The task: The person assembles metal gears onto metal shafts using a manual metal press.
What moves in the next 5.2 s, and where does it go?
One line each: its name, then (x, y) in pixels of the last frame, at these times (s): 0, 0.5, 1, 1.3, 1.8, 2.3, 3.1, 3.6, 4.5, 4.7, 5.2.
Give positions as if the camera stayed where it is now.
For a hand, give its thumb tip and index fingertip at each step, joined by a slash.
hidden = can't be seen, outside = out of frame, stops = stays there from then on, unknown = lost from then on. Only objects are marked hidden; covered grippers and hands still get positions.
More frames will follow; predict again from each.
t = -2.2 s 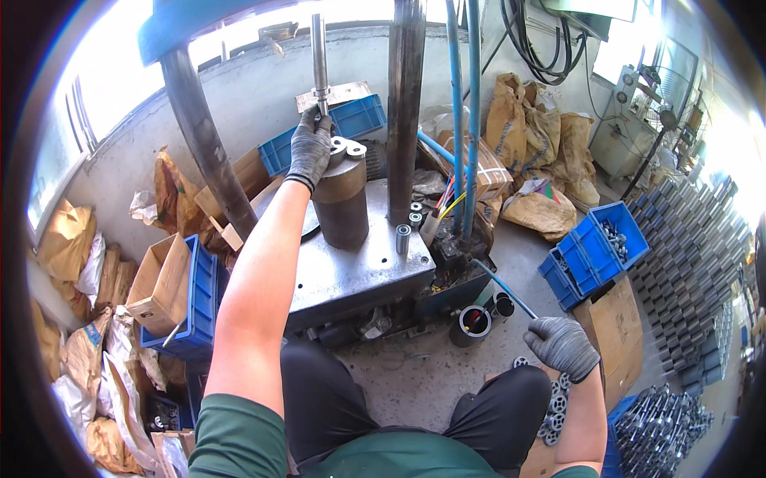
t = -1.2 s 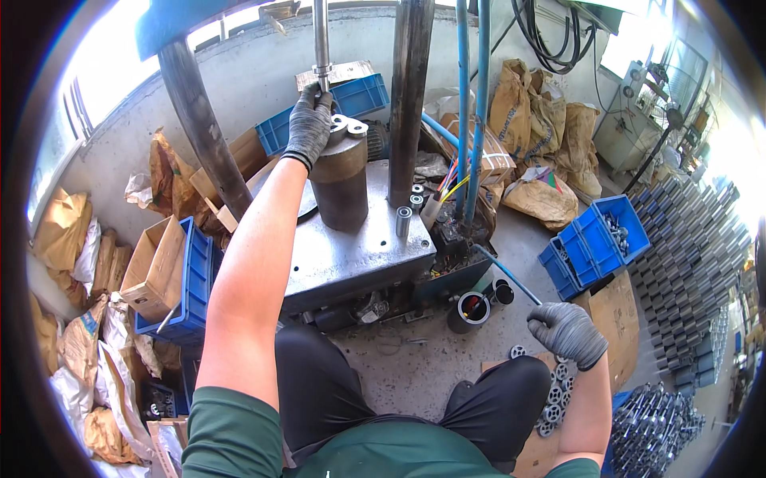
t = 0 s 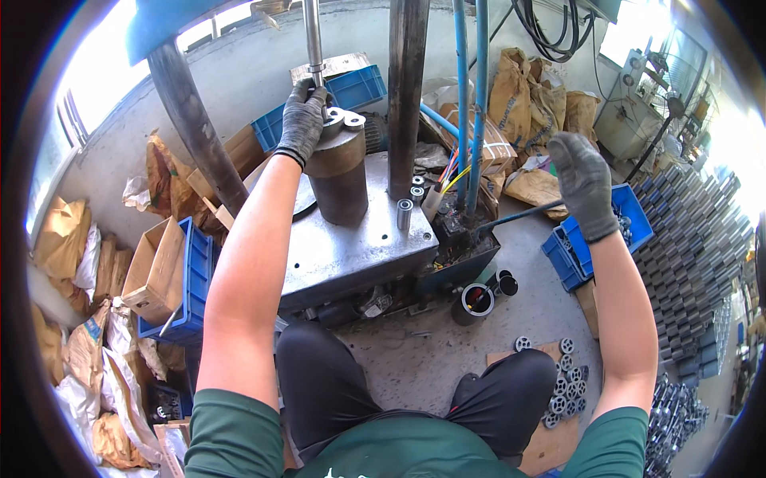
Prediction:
blue press lever with ball knob: (527, 213) (517, 269) (515, 265) (516, 265) (516, 272) (519, 269) (518, 268) (515, 262) (529, 202) (527, 202) (533, 203)
left hand: (324, 88)/(325, 84) (324, 88)/(326, 84) (323, 87)/(323, 82) (325, 88)/(327, 85) (323, 85)/(322, 82) (315, 77)/(323, 86) (311, 78)/(322, 87) (310, 78)/(321, 87) (298, 85)/(302, 82) (311, 81)/(317, 83) (312, 83)/(305, 83)
right hand: (547, 147)/(556, 144) (544, 331)/(539, 325) (546, 317)/(539, 311) (547, 321)/(542, 315) (543, 336)/(542, 329) (545, 327)/(542, 323) (547, 324)/(537, 317) (549, 308)/(537, 298) (549, 125)/(564, 136) (553, 133)/(559, 138) (559, 143)/(566, 146)

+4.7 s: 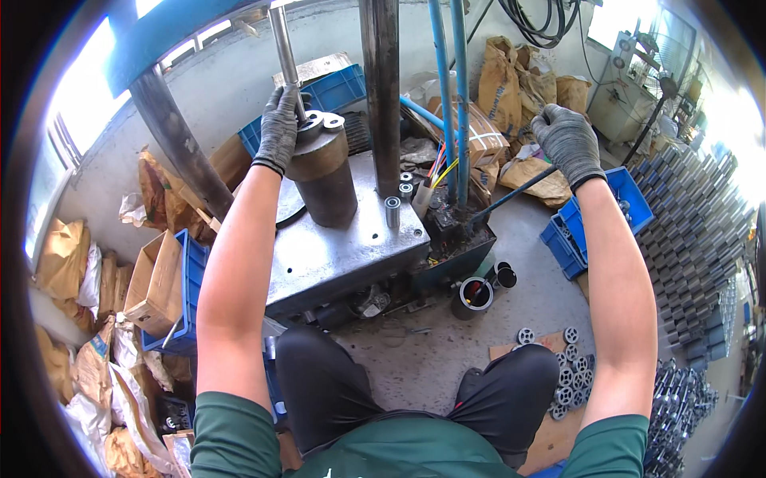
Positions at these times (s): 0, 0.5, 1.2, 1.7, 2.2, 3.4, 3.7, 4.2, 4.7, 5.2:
blue press lever with ball knob: (517, 191) (524, 193) (521, 203) (513, 240) (529, 251) (529, 251) (529, 251) (529, 251) (526, 241) (522, 230)
steel shaft with gear: (299, 105) (299, 107) (300, 103) (303, 110) (311, 109) (303, 105) (277, 107) (299, 87) (308, 90) (310, 91)
long steel sleeve tube: (284, 45) (285, 44) (285, 43) (292, 45) (300, 42) (291, 46) (204, 86) (232, 44) (251, 25) (250, 27)
small ball bearing: hidden hidden hidden hidden (403, 190) (324, 119) (323, 122) (324, 117) (327, 126) (327, 127)
left hand: (289, 87)/(296, 87) (290, 88)/(284, 88) (292, 76)/(298, 78) (301, 76)/(308, 85) (307, 76)/(315, 86) (301, 78)/(309, 92) (244, 91)/(264, 92) (260, 59)/(280, 69) (277, 50)/(295, 61) (274, 49)/(292, 61)
right hand: (538, 119)/(546, 123) (545, 128)/(553, 131) (551, 143)/(559, 147) (549, 258)/(550, 242) (405, 215)/(407, 201) (330, 126)/(334, 117) (327, 129)/(330, 117) (325, 128)/(331, 114) (464, 208)/(475, 207) (561, 211)/(559, 206)

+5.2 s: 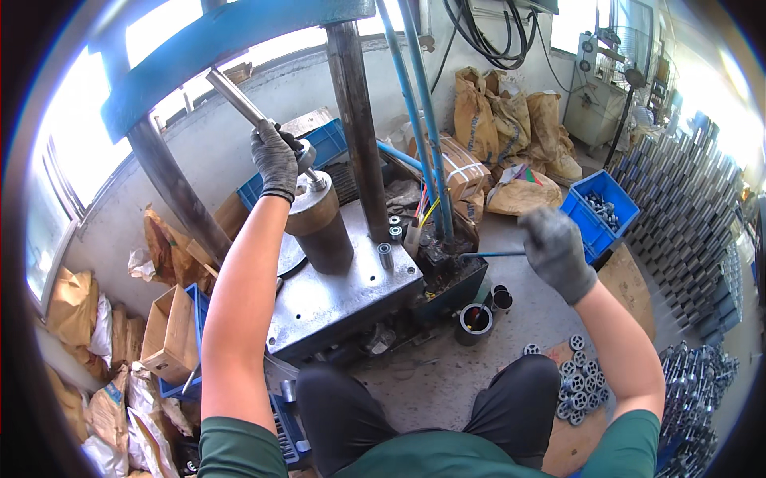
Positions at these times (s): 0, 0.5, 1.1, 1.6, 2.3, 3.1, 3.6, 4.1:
blue press lever with ball knob: (500, 253) (485, 223) (492, 239) (490, 262) (500, 285) (497, 280) (501, 284) (494, 239)
long steel sleeve tube: (237, 98) (248, 86) (278, 67) (279, 68) (281, 71) (286, 82) (289, 85) (289, 93)
left hand: (261, 118)/(278, 127) (269, 109)/(283, 120) (287, 95)/(299, 114) stops
right hand: (530, 230)/(528, 227) (470, 143)/(488, 133) (512, 185)/(515, 183) (525, 269)/(526, 268) (534, 335)/(525, 329) (533, 327)/(528, 322) (535, 333)/(532, 329) (517, 176)/(519, 175)

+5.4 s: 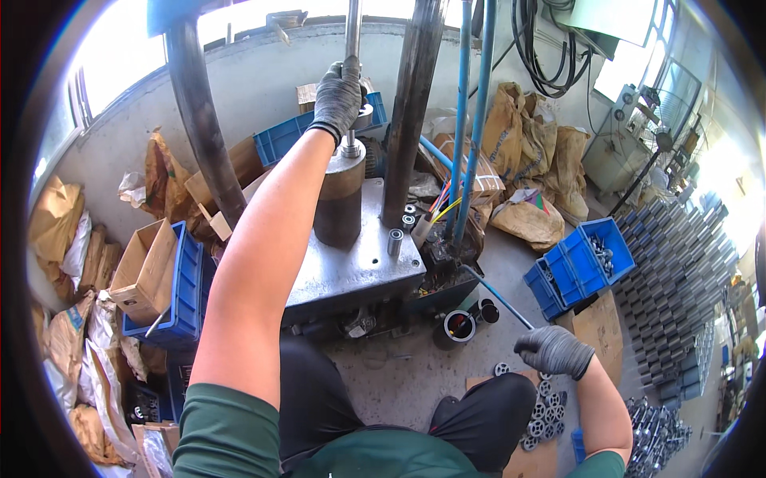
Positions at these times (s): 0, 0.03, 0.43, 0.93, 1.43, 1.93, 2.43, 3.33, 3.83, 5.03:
blue press lever with ball knob: (499, 298) (498, 295) (498, 293) (496, 293) (499, 295) (500, 297) (497, 290) (507, 241) (506, 272) (520, 283)
steel shaft with gear: (354, 116) (353, 116) (351, 116) (349, 116) (351, 116) (352, 117) (350, 117) (354, 126) (396, 325) (410, 348)
long steel sleeve tube: (353, 30) (352, 30) (350, 29) (345, 31) (347, 33) (347, 35) (344, 37) (299, 49) (368, 256) (367, 251)
small ball bearing: (349, 151) (348, 151) (347, 151) (346, 151) (348, 150) (348, 151) (346, 151) (390, 296) (414, 365) hidden
left hand: (352, 55)/(358, 77) (353, 55)/(358, 77) (351, 55)/(356, 76) (346, 55)/(353, 76) (350, 54)/(355, 77) (351, 55)/(355, 77) (347, 57)/(354, 75) (333, 87)/(346, 101) (372, 274)/(389, 291) (402, 345)/(409, 328)
right hand: (524, 353)/(517, 345) (524, 350)/(518, 342) (524, 346)/(521, 342) (524, 343)/(518, 337) (525, 351)/(520, 344) (525, 350)/(518, 342) (528, 334)/(521, 325) (542, 177)/(544, 178) (552, 250)/(551, 245) (441, 352)/(420, 362)

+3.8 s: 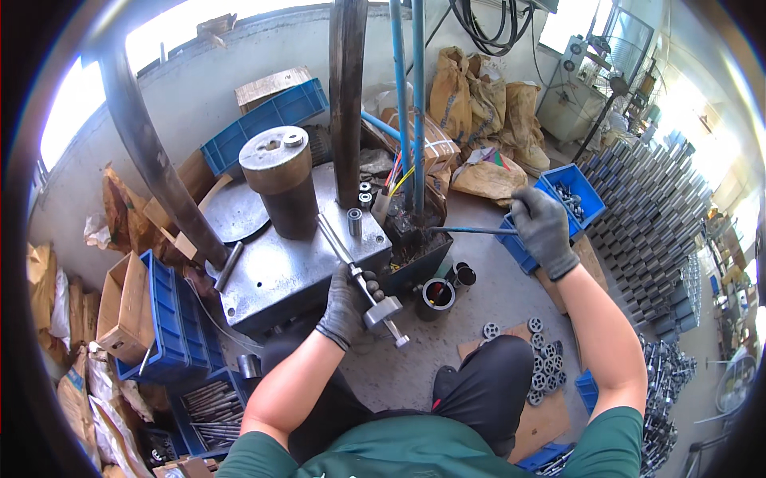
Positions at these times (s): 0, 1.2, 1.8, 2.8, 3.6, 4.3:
blue press lever with ball knob: (475, 231) (491, 243) stops
steel shaft with gear: (375, 304) (393, 325) (597, 367) outside hidden hidden
left hand: (342, 257)/(361, 271) (384, 323)/(389, 304) (416, 317)/(417, 314) (417, 339)/(417, 332) (424, 357)/(425, 349) (234, 355)/(234, 349)
right hand: (518, 201)/(516, 196) (424, 322)/(406, 336) (597, 391)/(599, 381) outside outside (442, 295)/(427, 295)

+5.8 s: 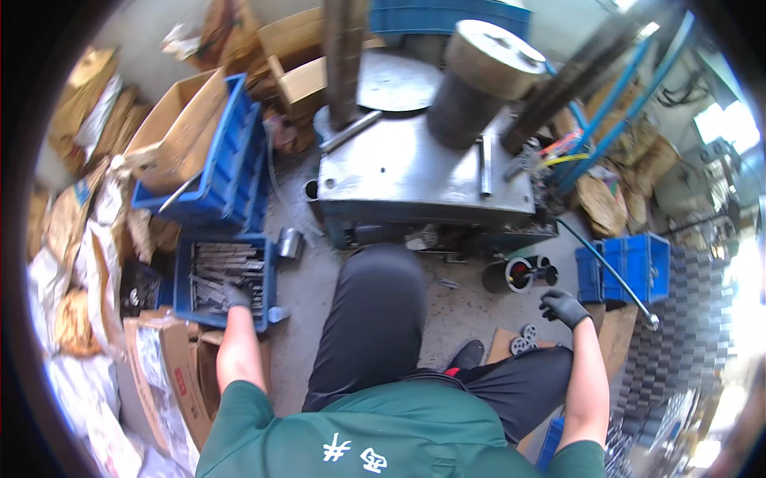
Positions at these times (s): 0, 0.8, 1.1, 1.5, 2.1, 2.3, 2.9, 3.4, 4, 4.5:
bare steel shaft: (230, 290) (346, 179) (503, 198) (497, 207) (525, 222) (530, 239) (539, 242) (546, 284) (533, 415) (535, 405)
small ball bearing: hidden (555, 158) (555, 158) (547, 151) (581, 217) (592, 226) (567, 254) hidden hidden hidden
left hand: (249, 279)/(245, 279) (364, 207)/(374, 182) (503, 214)/(509, 211) (491, 212)/(502, 218) (513, 244)/(509, 238) (513, 262)/(508, 252) (518, 262)/(517, 258) (511, 271)/(517, 261) (495, 297)/(501, 292) (469, 296)/(471, 290)
right hand: (547, 303)/(543, 303) (532, 271)/(529, 263) (539, 221)/(539, 209) (521, 173)/(526, 159) (566, 218)/(563, 207) (578, 231)/(574, 220) (561, 236)/(549, 225) (548, 276)/(539, 280) (547, 415)/(541, 415) (542, 396)/(538, 400)

